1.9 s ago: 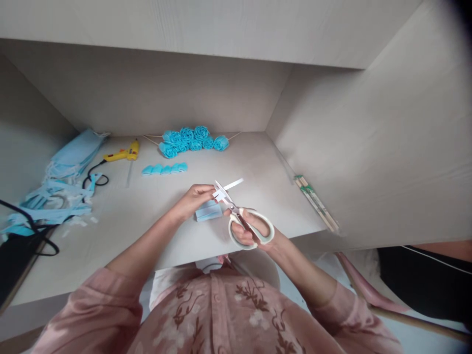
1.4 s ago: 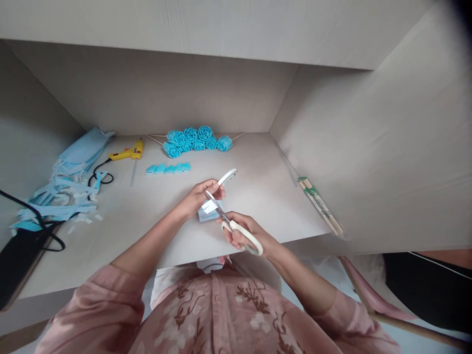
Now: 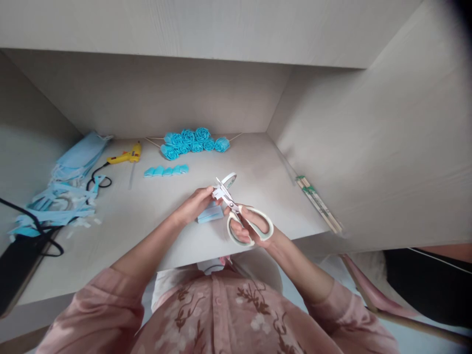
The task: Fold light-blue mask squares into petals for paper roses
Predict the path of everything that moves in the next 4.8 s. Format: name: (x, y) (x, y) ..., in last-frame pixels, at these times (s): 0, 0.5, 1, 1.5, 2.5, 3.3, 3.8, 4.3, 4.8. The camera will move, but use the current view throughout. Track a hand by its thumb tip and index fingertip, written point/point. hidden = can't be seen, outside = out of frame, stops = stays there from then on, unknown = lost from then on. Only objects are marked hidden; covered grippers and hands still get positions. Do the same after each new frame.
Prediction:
white-handled scissors: (240, 213) (250, 226) (250, 225) (241, 223) (251, 216) (231, 258) (288, 202) (266, 211) (250, 218)
thin roll of white tape: (226, 183) (230, 188) (235, 194) (227, 185) (230, 186) (222, 185) (258, 183) (269, 178) (269, 178)
left hand: (215, 186)/(218, 203) (211, 181)/(229, 202) (220, 190)/(227, 194) (217, 198)/(222, 199) (220, 196)/(224, 202) (225, 181)/(223, 189) (254, 189)/(255, 192) (258, 219)/(259, 215) (243, 238)/(251, 238)
right hand: (241, 207)/(230, 216) (245, 221)/(231, 226) (241, 225)/(231, 221) (242, 224)/(227, 222) (246, 221)/(228, 223) (224, 270)/(225, 260) (303, 199)/(273, 194) (264, 208)/(257, 202) (263, 225)/(254, 219)

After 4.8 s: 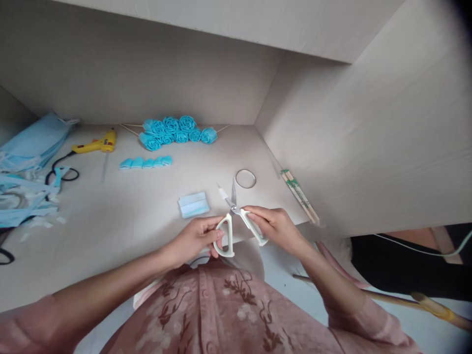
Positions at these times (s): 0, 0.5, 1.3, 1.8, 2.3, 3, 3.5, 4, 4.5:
white-handled scissors: (235, 215) (225, 183) (229, 183) (220, 190) (224, 190) stops
light-blue mask square: (194, 204) (194, 204) (194, 204) (194, 204) (185, 202) (182, 188) (172, 169) (177, 173) (182, 174)
left hand: (229, 233)/(236, 231) (218, 194)/(221, 191) (216, 191)/(220, 186) (196, 183)/(201, 182) (189, 184)/(195, 182) (194, 186)/(196, 179) (183, 172)/(186, 174) (185, 174)/(187, 178) (186, 174)/(189, 179)
right hand: (249, 218)/(240, 213) (244, 189)/(242, 185) (246, 178)/(240, 178) (226, 184)/(221, 182) (196, 197)/(197, 194) (200, 179)/(198, 180) (201, 176)/(195, 168) (198, 178)/(196, 180) (200, 176)/(199, 168)

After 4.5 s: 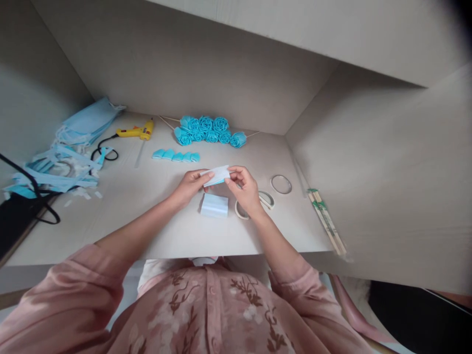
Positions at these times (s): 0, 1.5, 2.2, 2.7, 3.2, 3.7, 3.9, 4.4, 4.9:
left hand: (216, 175)/(216, 180) (214, 173)/(214, 178) (218, 177)/(212, 187) (219, 179)/(215, 188) (219, 179)/(214, 187) (220, 181)/(214, 191) stops
right hand: (227, 179)/(227, 171) (228, 183)/(227, 161) (220, 185)/(217, 186) (223, 181)/(224, 182) (220, 187)/(214, 186) (223, 182)/(224, 182) (223, 181)/(225, 177) (224, 180)/(222, 172) (225, 178)/(227, 179)

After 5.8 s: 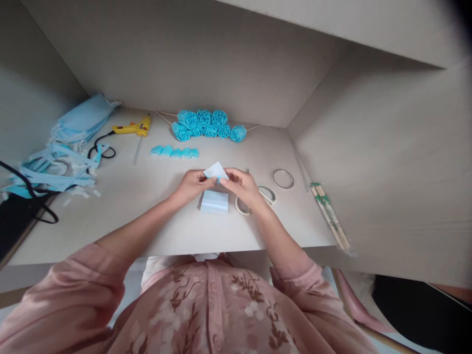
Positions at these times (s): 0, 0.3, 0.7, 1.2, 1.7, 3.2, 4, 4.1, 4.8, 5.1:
light-blue mask square: (216, 172) (220, 171) (222, 170) (224, 172) (223, 173) (217, 183) (218, 181) (218, 181) (224, 176) (224, 176)
right hand: (220, 180)/(219, 174) (224, 176)/(226, 179) (223, 175)/(224, 178) (222, 177)/(224, 181) (220, 180)/(219, 180) (226, 180)/(219, 180) (219, 181)/(222, 184) (218, 181)/(222, 185) (224, 177)/(225, 180) (225, 175)/(225, 179)

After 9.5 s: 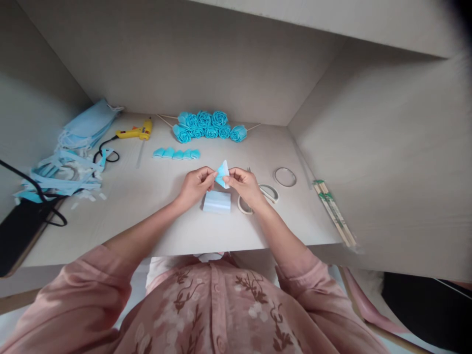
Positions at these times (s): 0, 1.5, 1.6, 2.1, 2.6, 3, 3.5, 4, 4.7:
left hand: (218, 173)/(213, 184) (223, 179)/(215, 186) (224, 179)/(216, 186) (218, 173)/(214, 181) (219, 172)/(214, 182) (220, 174)/(216, 183) (222, 176)/(217, 184) (223, 179)/(217, 184) (224, 181)/(218, 185)
right hand: (222, 178)/(224, 179) (225, 175)/(226, 181) (223, 177)/(227, 182) (228, 177)/(221, 165) (222, 181)/(218, 180) (222, 178)/(222, 179) (222, 179)/(223, 165) (222, 180)/(221, 166) (223, 179)/(219, 169)

